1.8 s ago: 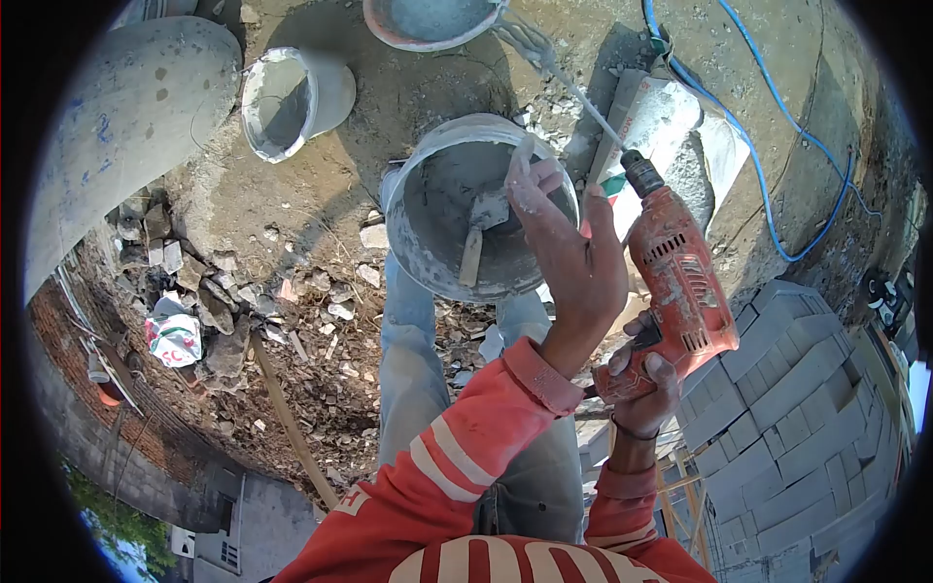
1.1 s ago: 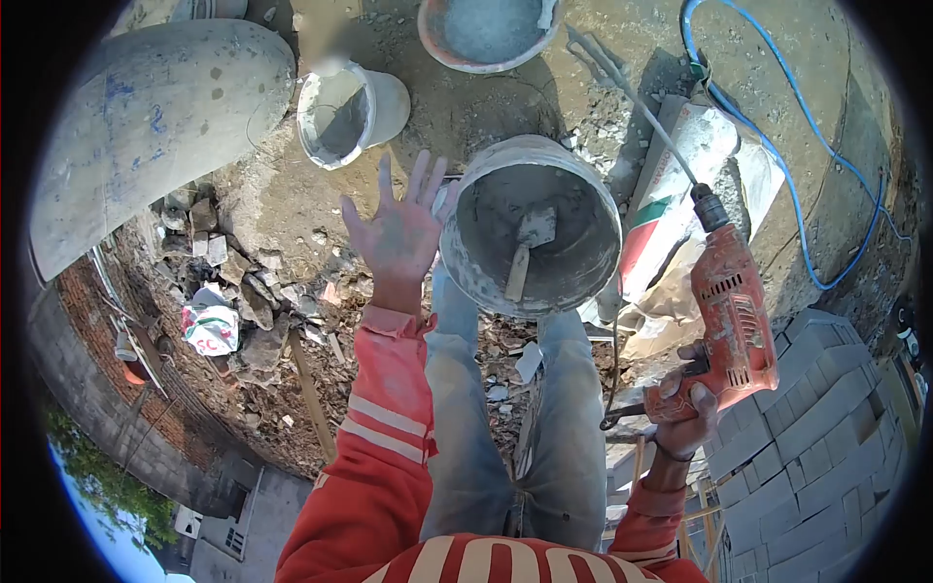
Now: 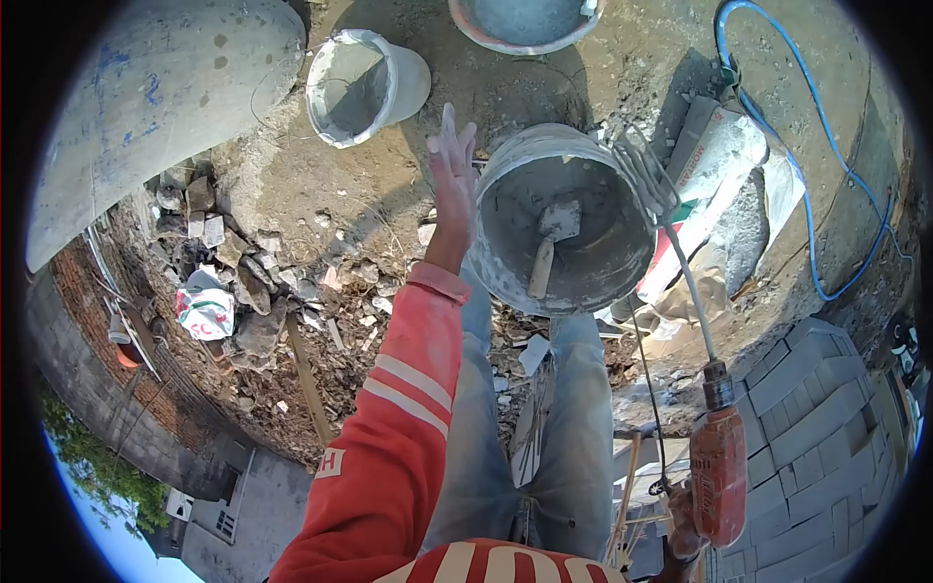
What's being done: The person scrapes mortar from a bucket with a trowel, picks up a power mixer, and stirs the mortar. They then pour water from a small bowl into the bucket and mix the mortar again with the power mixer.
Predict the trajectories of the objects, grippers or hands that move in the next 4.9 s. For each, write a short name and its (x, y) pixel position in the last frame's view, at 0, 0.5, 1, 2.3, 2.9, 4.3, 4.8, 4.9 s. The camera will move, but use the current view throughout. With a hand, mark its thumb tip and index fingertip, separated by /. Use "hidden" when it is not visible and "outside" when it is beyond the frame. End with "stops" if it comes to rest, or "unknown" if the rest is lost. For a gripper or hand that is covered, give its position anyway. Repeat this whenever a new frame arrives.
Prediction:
red power mixer drill with paddle: (719, 463) (710, 460) (712, 450) (639, 236) (653, 218) stops
trowel with wooden handle: (553, 238) (553, 238) (553, 238) (553, 238) (554, 239) (522, 216) (633, 301) (584, 308)
left hand: (432, 135)/(440, 112) (449, 163)/(460, 164) (451, 171)/(456, 176) (482, 93)/(479, 114) (558, 273)/(560, 255) (527, 165)/(536, 140) (528, 169)/(528, 148) (529, 170)/(527, 149)
right hand: (668, 512)/(682, 486) (675, 499)/(687, 477) (696, 495)/(705, 476) (679, 280)/(697, 247) (608, 296)/(625, 289) (517, 213)/(514, 218) (609, 334)/(608, 335) (560, 326)/(559, 327)

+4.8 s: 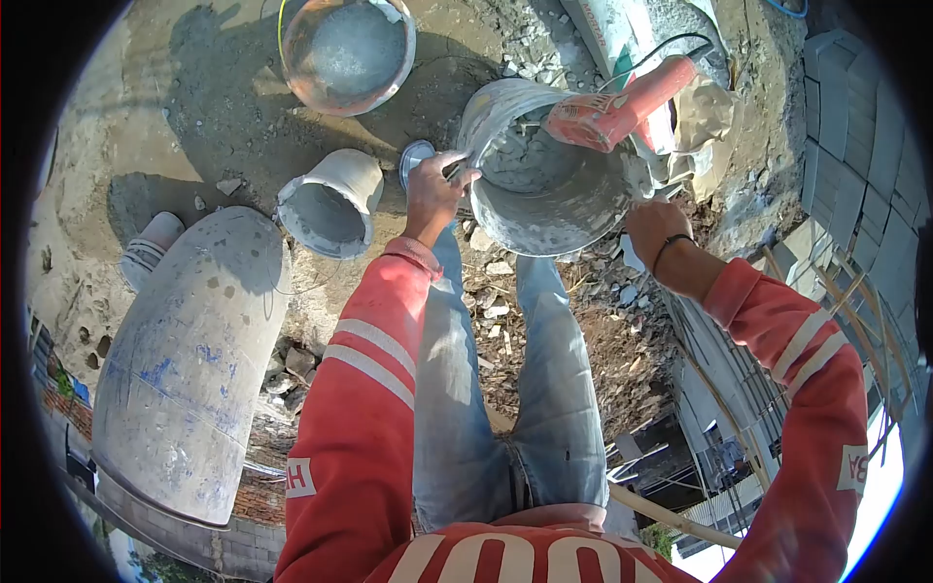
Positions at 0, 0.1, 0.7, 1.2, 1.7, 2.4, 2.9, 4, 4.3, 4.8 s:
red power mixer drill with paddle: (593, 122) (593, 122) (593, 122) (593, 122) (593, 122) (593, 122) (593, 122) (593, 122) (636, 138) (667, 195)
trowel with wooden handle: (639, 187) (612, 217) (549, 195) (603, 239) (673, 280) (679, 242) (580, 253) (602, 217) (543, 240) (529, 167)
left hand: (481, 169)/(467, 153) (481, 170)/(467, 155) (483, 171)/(471, 150) (480, 169)/(467, 149) (476, 171)/(466, 152) (470, 165)/(458, 150) (472, 165)/(461, 147) (532, 146)/(506, 101) (668, 163)/(654, 114) (674, 216)/(678, 177)
right hand: (642, 224)/(645, 223) (607, 244)/(609, 242) (561, 250)/(572, 225) (636, 267)/(632, 242) (678, 317)/(677, 301) (718, 269)/(709, 244) (596, 288)/(594, 273) (585, 253)/(582, 244) (530, 263)/(528, 258) (458, 212)/(463, 195)

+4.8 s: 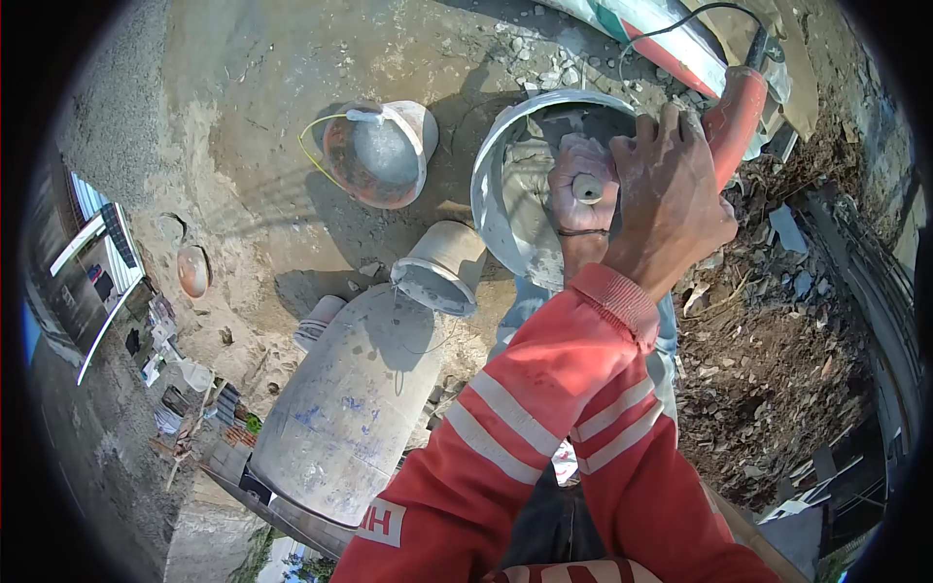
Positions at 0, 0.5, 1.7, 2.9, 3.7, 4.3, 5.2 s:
red power mixer drill with paddle: (707, 160) (710, 153) (487, 129) (477, 122) (475, 122) (475, 130) (447, 168)
trowel with wooden handle: (583, 187) (520, 235) (739, 311) (597, 241) (612, 216) (598, 173) (609, 232)
left hand: (711, 194)/(686, 130) (713, 181)/(683, 121) (503, 137)/(467, 108) (487, 131)/(432, 98) (501, 128)/(437, 89) (507, 129)/(440, 94) (458, 226)/(451, 217)
right hand: (511, 264)/(517, 245) (508, 252)/(513, 227) (778, 368)/(771, 331) (653, 291)/(634, 251) (622, 264)/(638, 237) (636, 184)/(612, 153) (658, 258)/(636, 230)

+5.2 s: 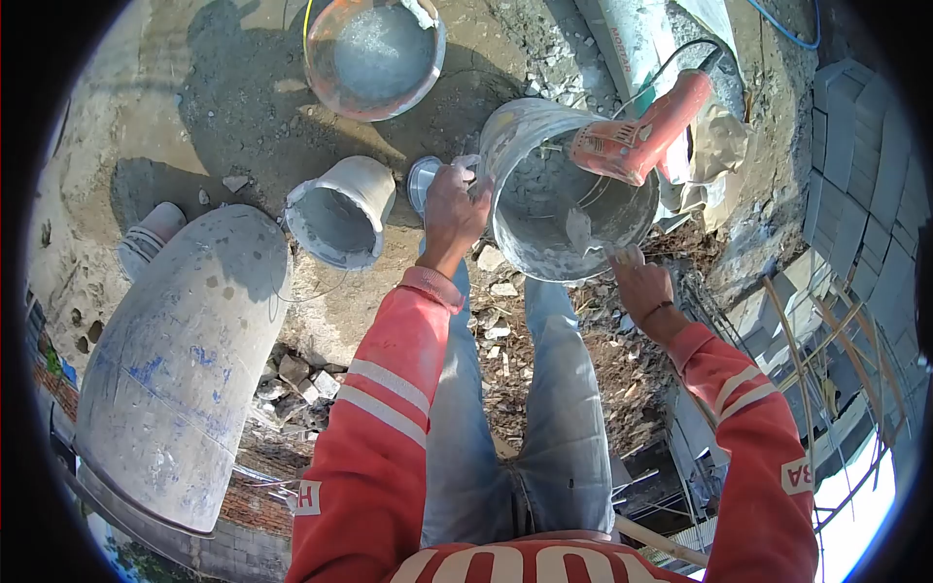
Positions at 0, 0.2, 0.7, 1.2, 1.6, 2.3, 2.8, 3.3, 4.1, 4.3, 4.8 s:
trowel with wooden handle: (588, 238) (595, 235) (673, 296) hidden hidden hidden hidden hidden hidden hidden hidden
orange bucket with yellow handle: (376, 52) (376, 52) (376, 52) (376, 52) (376, 52) (335, 89) (441, 330) (544, 317) (541, 318) (508, 372) (333, 192)
left hand: (488, 175)/(468, 162) (506, 176)/(492, 167) (519, 172)/(502, 154) (469, 205)/(448, 197) (409, 246)/(404, 240) (307, 225)/(310, 213) (351, 414)/(368, 413) (510, 394)/(509, 393) (514, 392)/(513, 385) (427, 401)/(442, 400) (333, 346)/(337, 339)
right hand: (625, 271)/(611, 245) (630, 265)/(612, 239) (647, 345)/(665, 331) (653, 296)/(657, 280) (409, 41)/outside (280, 147)/(313, 138) outside/(535, 557) (614, 422)/(640, 421) (607, 428)/(623, 423) (529, 506)/(548, 484) (261, 293)/(289, 279)

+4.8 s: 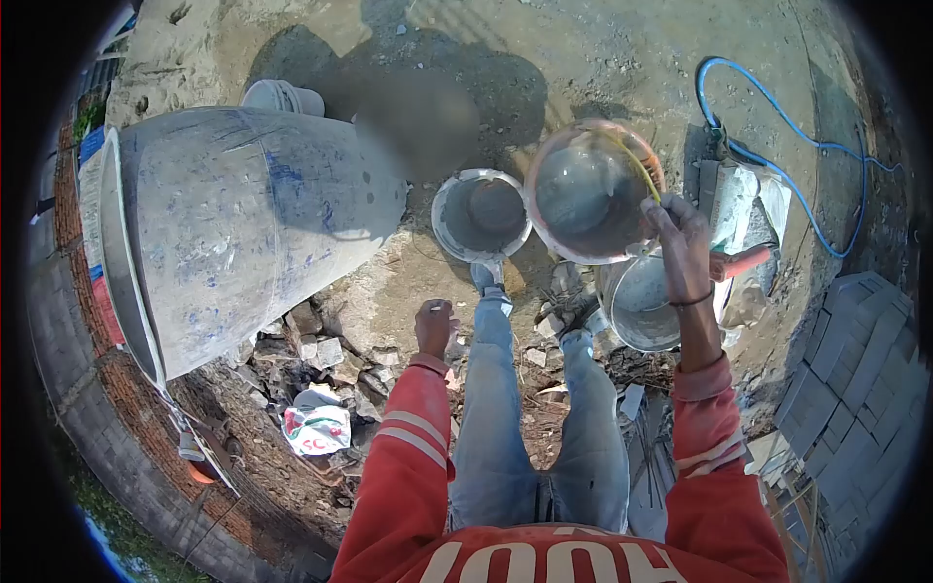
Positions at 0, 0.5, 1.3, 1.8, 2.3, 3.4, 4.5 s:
red power mixer drill with paddle: (725, 265) (725, 265) (676, 330) (690, 324) (683, 321) (696, 293) (723, 308)
orange bucket with yellow handle: (593, 192) (566, 131) stops
left hand: (447, 300)/(446, 299) (462, 344)/(450, 323) (711, 345)/(704, 320) (722, 321)/(719, 317) (701, 305)/(697, 309) (705, 268)/(707, 274) (743, 289)/(740, 287)
right hand: (646, 200)/(642, 207) (573, 170)/(579, 146) (685, 360)/(689, 350) (689, 352)/(692, 347) (680, 344)/(685, 341) (696, 310)/(705, 307) (714, 330)/(718, 326)

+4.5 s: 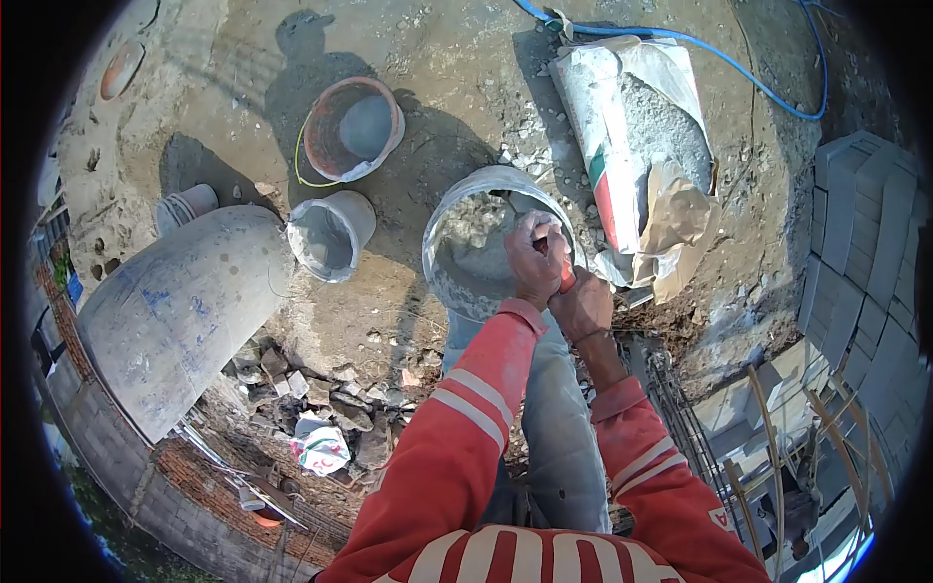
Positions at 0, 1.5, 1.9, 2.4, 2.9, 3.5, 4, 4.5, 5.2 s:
red power mixer drill with paddle: (551, 255) (521, 280) (526, 269) (508, 266) (507, 274) (509, 271) (514, 271) (515, 264) (530, 260)
left hand: (555, 222)/(556, 220) (528, 251)/(529, 254) (532, 239)/(534, 243) (495, 233)/(508, 238) (486, 247)/(506, 248) (488, 242)/(507, 245) (499, 246)/(515, 248) (509, 235)/(518, 240) (532, 240)/(540, 249)
right hand: (554, 287)/(568, 277) (530, 315)/(545, 312) (541, 302)/(562, 302) (536, 300)/(552, 291) (533, 308)/(546, 295) (530, 302)/(548, 292) (529, 300)/(549, 293) (523, 289)/(543, 279) (538, 296)/(555, 288)

